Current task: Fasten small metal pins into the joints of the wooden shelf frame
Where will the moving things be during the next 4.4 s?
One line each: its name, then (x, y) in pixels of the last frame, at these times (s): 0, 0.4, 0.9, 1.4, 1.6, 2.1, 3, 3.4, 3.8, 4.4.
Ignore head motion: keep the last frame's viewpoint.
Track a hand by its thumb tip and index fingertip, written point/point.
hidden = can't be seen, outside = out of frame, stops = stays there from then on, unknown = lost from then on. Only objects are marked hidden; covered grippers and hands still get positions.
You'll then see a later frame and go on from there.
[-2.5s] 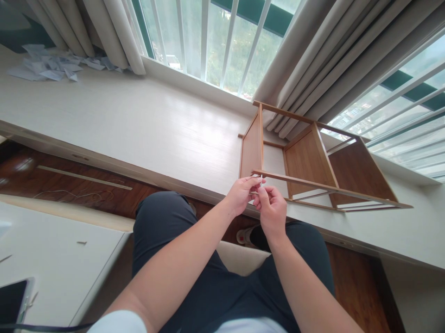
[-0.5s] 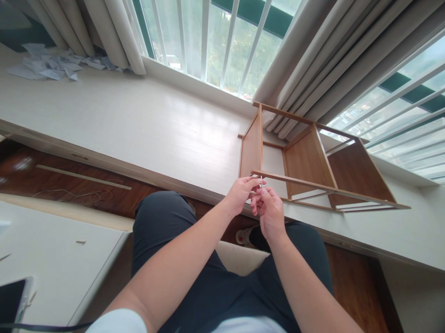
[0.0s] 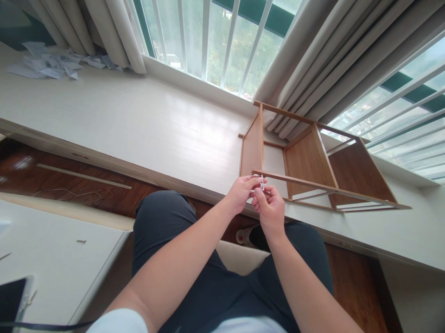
left hand: (264, 178)/(265, 182) (264, 178)/(265, 183) (264, 178)/(264, 182) (264, 178)/(264, 183) (264, 177)/(263, 183) (265, 177)/(264, 183) (278, 192)/(278, 189) (277, 192)/(278, 187) (277, 191)/(277, 187) (274, 190)/(275, 187)
right hand: (257, 189)/(258, 192) (257, 189)/(259, 191) (264, 188)/(259, 190) (267, 187)/(259, 193) stops

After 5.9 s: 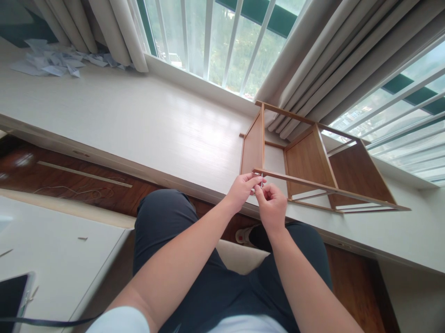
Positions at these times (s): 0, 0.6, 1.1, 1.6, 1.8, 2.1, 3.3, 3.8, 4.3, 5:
metal hex key: (263, 186) (263, 185) (264, 186) (263, 184) (264, 185) (264, 184) (264, 183) (265, 184) (253, 200) (253, 203)
left hand: (264, 178)/(265, 182) (263, 177)/(264, 182) (264, 179)/(264, 183) (264, 178)/(263, 183) (265, 178)/(265, 183) (266, 176)/(263, 184) (265, 178)/(263, 183) (261, 178)/(256, 181) (260, 176)/(260, 169) (256, 168)/(256, 170)
right hand: (256, 187)/(263, 200) (263, 185)/(260, 198) (259, 188)/(264, 198) (264, 184)/(259, 196) (268, 184)/(257, 193) (265, 182)/(259, 192) (263, 185)/(259, 196) (268, 189)/(266, 202) (255, 201)/(254, 208) (255, 206)/(255, 213)

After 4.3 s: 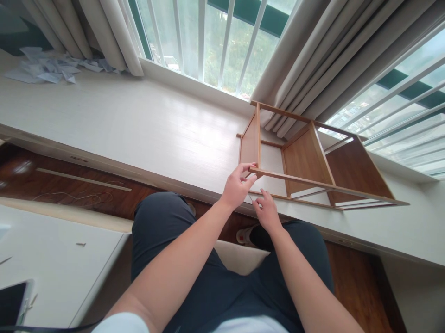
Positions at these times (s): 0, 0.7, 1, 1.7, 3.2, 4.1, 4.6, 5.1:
wooden shelf frame: (314, 162) (313, 159) (316, 158) (282, 158) (257, 158) stops
metal hex key: (252, 200) (252, 202) (270, 208) (312, 220) hidden hidden hidden hidden
small metal screw: (81, 244) (81, 244) hidden hidden hidden hidden (89, 257) (238, 246)
left hand: (256, 176)/(257, 169) (252, 168)/(253, 170) (250, 166)/(250, 167) (194, 138)/(194, 138) (172, 257)/(177, 239) (73, 259)/(79, 255) (90, 254)/(98, 251) (236, 247)/(239, 247)
right hand: (254, 201)/(253, 207) (254, 206)/(254, 213) (272, 212)/(273, 220) (315, 224)/(311, 232) unknown

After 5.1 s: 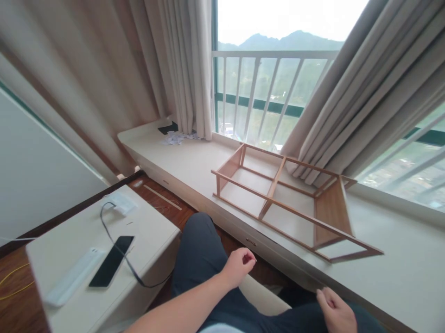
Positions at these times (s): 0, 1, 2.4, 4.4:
small metal screw: (253, 259) (294, 252) hidden hidden
left hand: (252, 262)/(255, 264) (292, 251)/(292, 257) (302, 245)/(307, 246) (325, 250)/(314, 248)
right hand: (315, 291)/(332, 316) (297, 256)/(292, 253) (330, 264)/(321, 267) (315, 257)/(312, 257)

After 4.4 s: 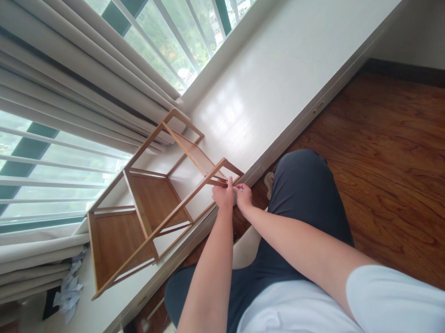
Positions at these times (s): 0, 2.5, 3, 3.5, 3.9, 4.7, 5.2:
metal hex key: hidden hidden hidden (234, 204) (239, 201) (238, 196) (239, 196)
left hand: (229, 178)/(228, 183) (234, 211)/(235, 212) (244, 213)/(245, 219) (239, 209)/(243, 206) (240, 199)/(241, 201) stops
right hand: (234, 188)/(235, 189) (237, 187)/(236, 195) (238, 200)/(236, 207) (232, 213)/(230, 217) (240, 207)/(241, 204) (240, 200)/(241, 203) (240, 201)/(241, 204)

